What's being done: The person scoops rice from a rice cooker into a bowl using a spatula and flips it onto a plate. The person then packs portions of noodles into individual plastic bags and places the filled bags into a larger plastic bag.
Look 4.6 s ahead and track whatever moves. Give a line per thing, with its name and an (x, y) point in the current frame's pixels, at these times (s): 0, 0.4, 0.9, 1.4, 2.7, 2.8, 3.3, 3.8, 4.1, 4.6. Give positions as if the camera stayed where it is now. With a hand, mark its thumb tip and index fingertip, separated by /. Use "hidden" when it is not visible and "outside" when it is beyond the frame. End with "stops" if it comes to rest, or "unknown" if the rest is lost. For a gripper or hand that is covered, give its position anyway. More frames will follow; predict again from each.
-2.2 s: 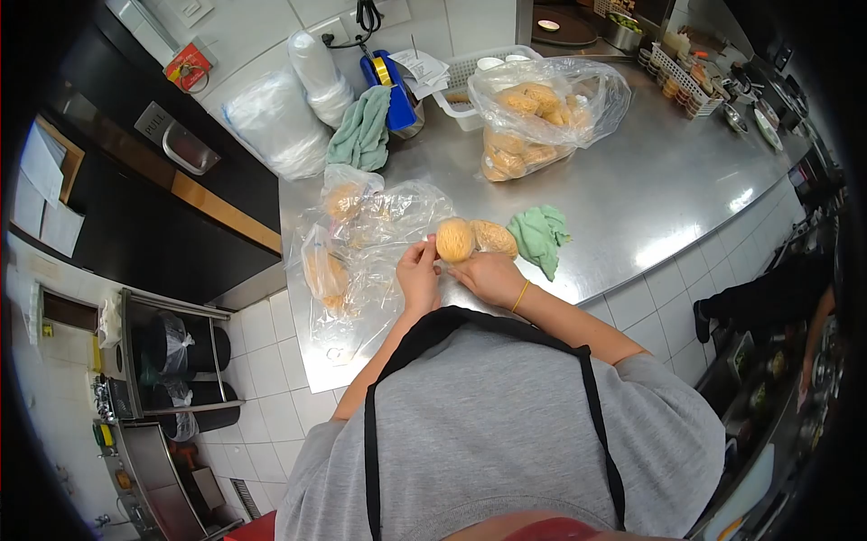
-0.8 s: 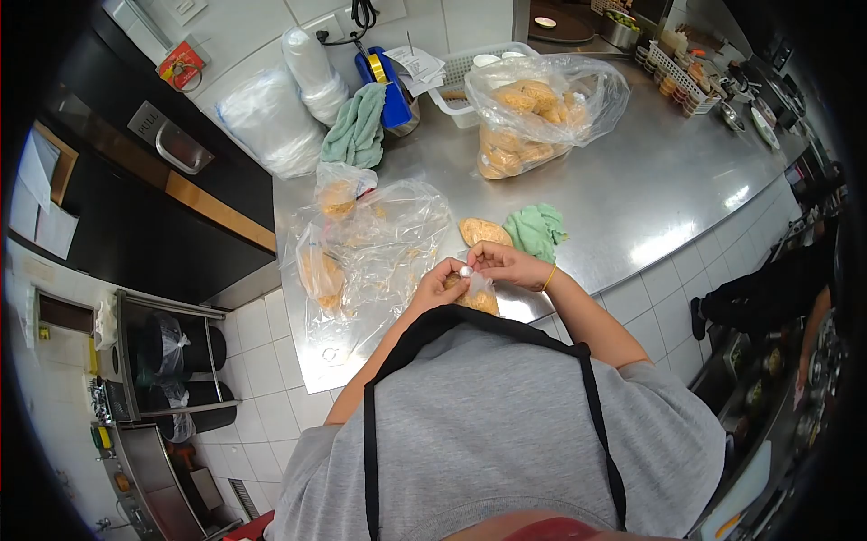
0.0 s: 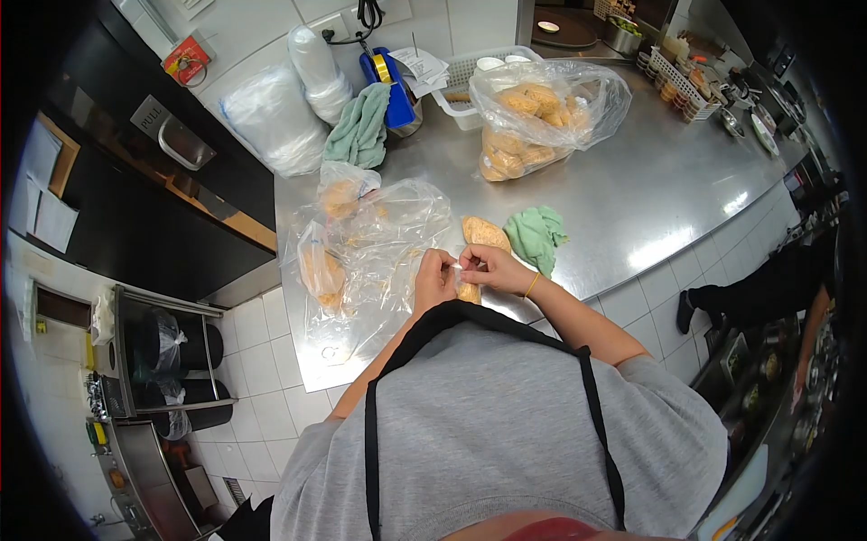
small clear bag of noodles: (467, 289) (472, 284) (476, 289) (468, 281) (455, 294) (456, 289) (461, 254) (494, 259) stops
small clear bag of noodles: (322, 272) (322, 272) (322, 272) (322, 272) (322, 272) (322, 272) (316, 275) (430, 243) (480, 242) (474, 243)
left hand: (452, 268)/(451, 261) (456, 268)/(453, 258) (462, 269)/(462, 260) (449, 267)/(450, 259) (451, 274)/(449, 271) (439, 263)/(434, 252) (291, 232)/(292, 237) (386, 205)/(384, 189) (421, 228)/(397, 164) (454, 268)/(453, 214)
right hand: (461, 278)/(465, 271) (467, 267)/(468, 260) (469, 275)/(472, 267) (462, 293)/(463, 265) (466, 304)/(463, 283) (467, 298)/(467, 279) (454, 263)/(458, 232) (415, 214)/(410, 177) (455, 200)/(443, 190) (461, 190)/(440, 200)

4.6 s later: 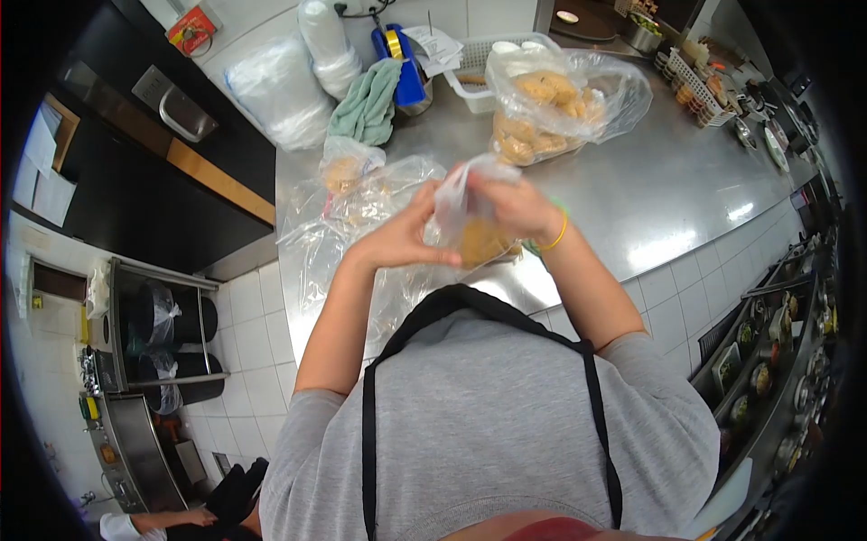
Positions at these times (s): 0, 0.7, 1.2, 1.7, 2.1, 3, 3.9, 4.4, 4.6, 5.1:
small clear bag of noodles: (481, 230) (483, 265) (480, 256) (496, 251) (484, 215) (473, 143) (505, 201) (490, 189) (471, 189) (479, 199)
left hand: (458, 254)/(460, 198) (494, 265)/(509, 260) (490, 239)/(494, 244) (493, 248)/(500, 249) (473, 195)/(480, 195) (413, 112)/(455, 148) (485, 166)/(495, 193) (458, 167)/(477, 181) (433, 159)/(450, 167) (439, 183)/(450, 195)
right hand: (472, 174)/(448, 182) (526, 130)/(512, 167) (472, 229)/(454, 224) (635, 123)/(605, 153) (485, 216)/(493, 142) (469, 150)/(503, 97) (606, 123)/(541, 128) (506, 194)/(491, 160) (469, 218)/(478, 184) (481, 213)/(493, 180)

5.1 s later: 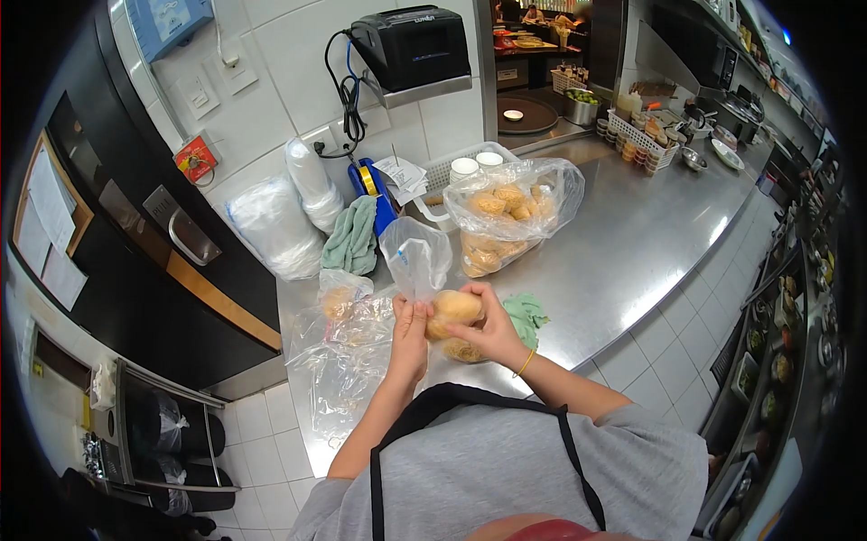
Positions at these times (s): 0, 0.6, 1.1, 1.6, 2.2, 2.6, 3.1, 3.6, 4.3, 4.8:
small clear bag of noodles: (451, 311) (442, 332) (451, 345) (445, 360) (444, 324) (446, 318) (449, 358) (458, 373) (454, 374) (444, 375)
left hand: (417, 304)/(428, 312) (420, 313)/(429, 314) (449, 343)/(457, 349) (441, 347)/(437, 349) (421, 320)/(425, 322) (432, 320)/(430, 322) (442, 353)/(438, 349) (451, 370)/(449, 363) (443, 364)/(442, 359) (429, 367)/(427, 363)
right hand: (452, 323)/(459, 294) (448, 330)/(451, 309) (440, 334)/(440, 335) (459, 352)/(466, 341) (440, 359)/(434, 360) (443, 337)/(447, 334) (449, 341)/(452, 346) (460, 360)/(455, 352) (452, 369)/(452, 360) (441, 370)/(443, 359)

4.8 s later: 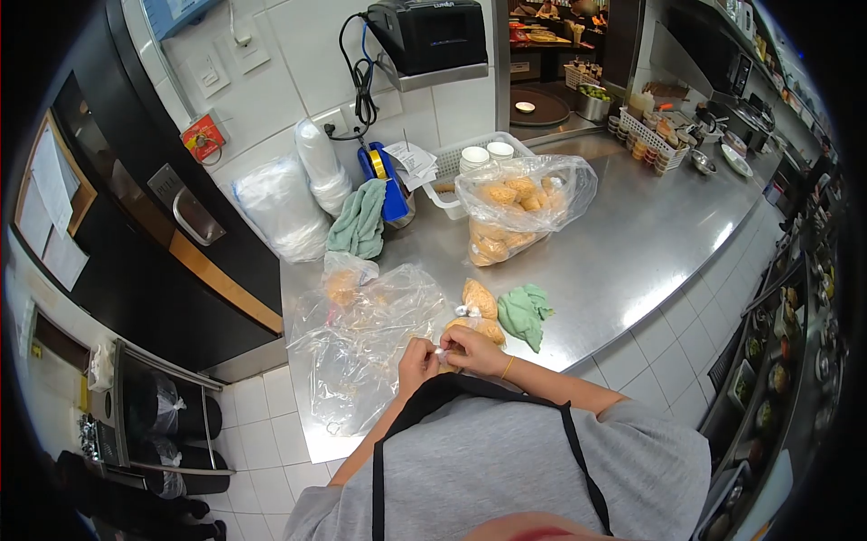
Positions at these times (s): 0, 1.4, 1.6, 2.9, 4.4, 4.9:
small clear bag of noodles: (480, 331) (480, 331) (480, 331) (480, 294) (492, 298) (492, 298)
small clear bag of noodles: (448, 362) (453, 363) (452, 366) (480, 324) (496, 328) (496, 328)
small clear bag of noodles: (341, 285) (341, 285) (341, 285) (341, 285) (460, 349) (460, 351)
left hand: (433, 355)/(432, 350) (444, 353)/(441, 352) (440, 349)/(439, 348) (335, 266)/(310, 255) (417, 329)/(409, 321) (453, 342)/(442, 309)
right hand: (446, 358)/(447, 347) (449, 350)/(451, 344) (450, 351)/(452, 345) (481, 338)/(486, 304) (483, 323)/(493, 312) (469, 336)/(456, 329)

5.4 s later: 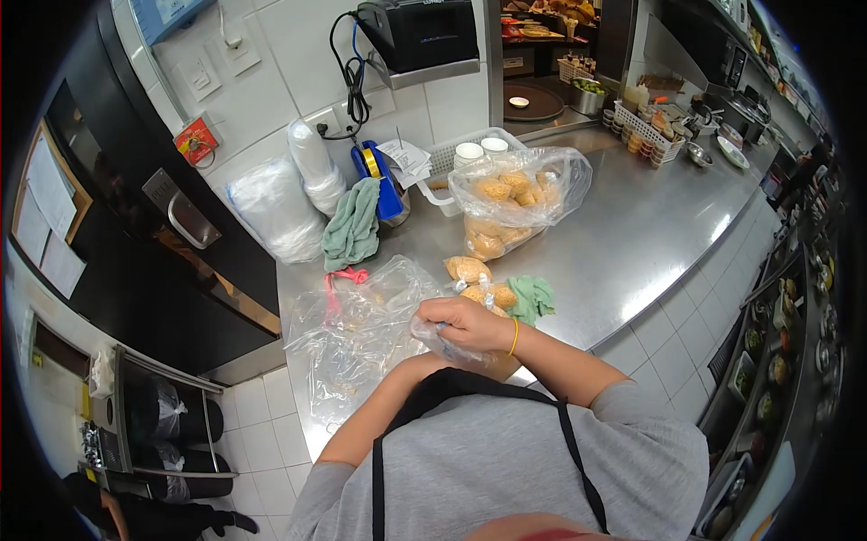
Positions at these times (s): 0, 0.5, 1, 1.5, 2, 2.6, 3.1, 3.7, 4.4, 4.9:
small clear bag of noodles: (467, 354) (459, 331) (451, 340) (453, 327) (450, 326) (418, 323) (447, 292) (473, 317) (453, 298) (475, 324)
left hand: (470, 373)/(478, 353) (455, 314)/(464, 309) (469, 323)/(474, 300) (455, 307)/(469, 293) (461, 307)/(469, 305) (405, 301)/(420, 321) (414, 292)/(427, 269) (456, 293)/(463, 277) (411, 282)/(426, 305) (442, 306)/(460, 315)
right hand: (439, 329)/(416, 327) (463, 260)/(457, 239) (409, 253)/(410, 267) (434, 242)/(426, 257) (465, 201)/(469, 243) (615, 156)/(603, 187) (434, 281)/(449, 235) (479, 279)/(443, 334) (463, 331)/(468, 292) (479, 303)/(466, 303)

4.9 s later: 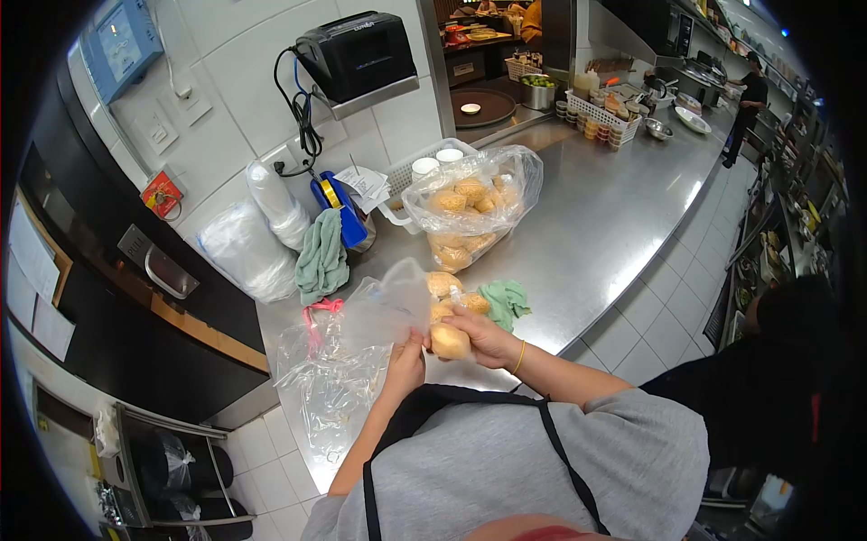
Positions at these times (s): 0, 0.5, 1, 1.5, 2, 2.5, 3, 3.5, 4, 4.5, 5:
small clear bag of noodles: (447, 337) (421, 345) (421, 347) (430, 352) (441, 357) (410, 337) (422, 338) (444, 373) (443, 371) (433, 370) (431, 366)
left hand: (412, 325)/(431, 330) (387, 320)/(412, 316) (384, 332)/(405, 339) (419, 343)/(422, 347) (419, 346)/(427, 347) (392, 341)/(398, 340) (406, 341)/(403, 348) (427, 369)/(423, 370) (434, 374)/(429, 368) (432, 373)/(430, 366) (414, 357)/(412, 352)
right hand: (447, 316)/(435, 318) (445, 322)/(431, 322) (430, 358)/(422, 313) (431, 287)/(429, 293) (449, 325)/(451, 330) (418, 363)/(426, 358) (423, 361)/(432, 352) (437, 351)/(448, 360) (447, 346)/(437, 349) (437, 377)/(432, 368) (420, 360)/(422, 351)

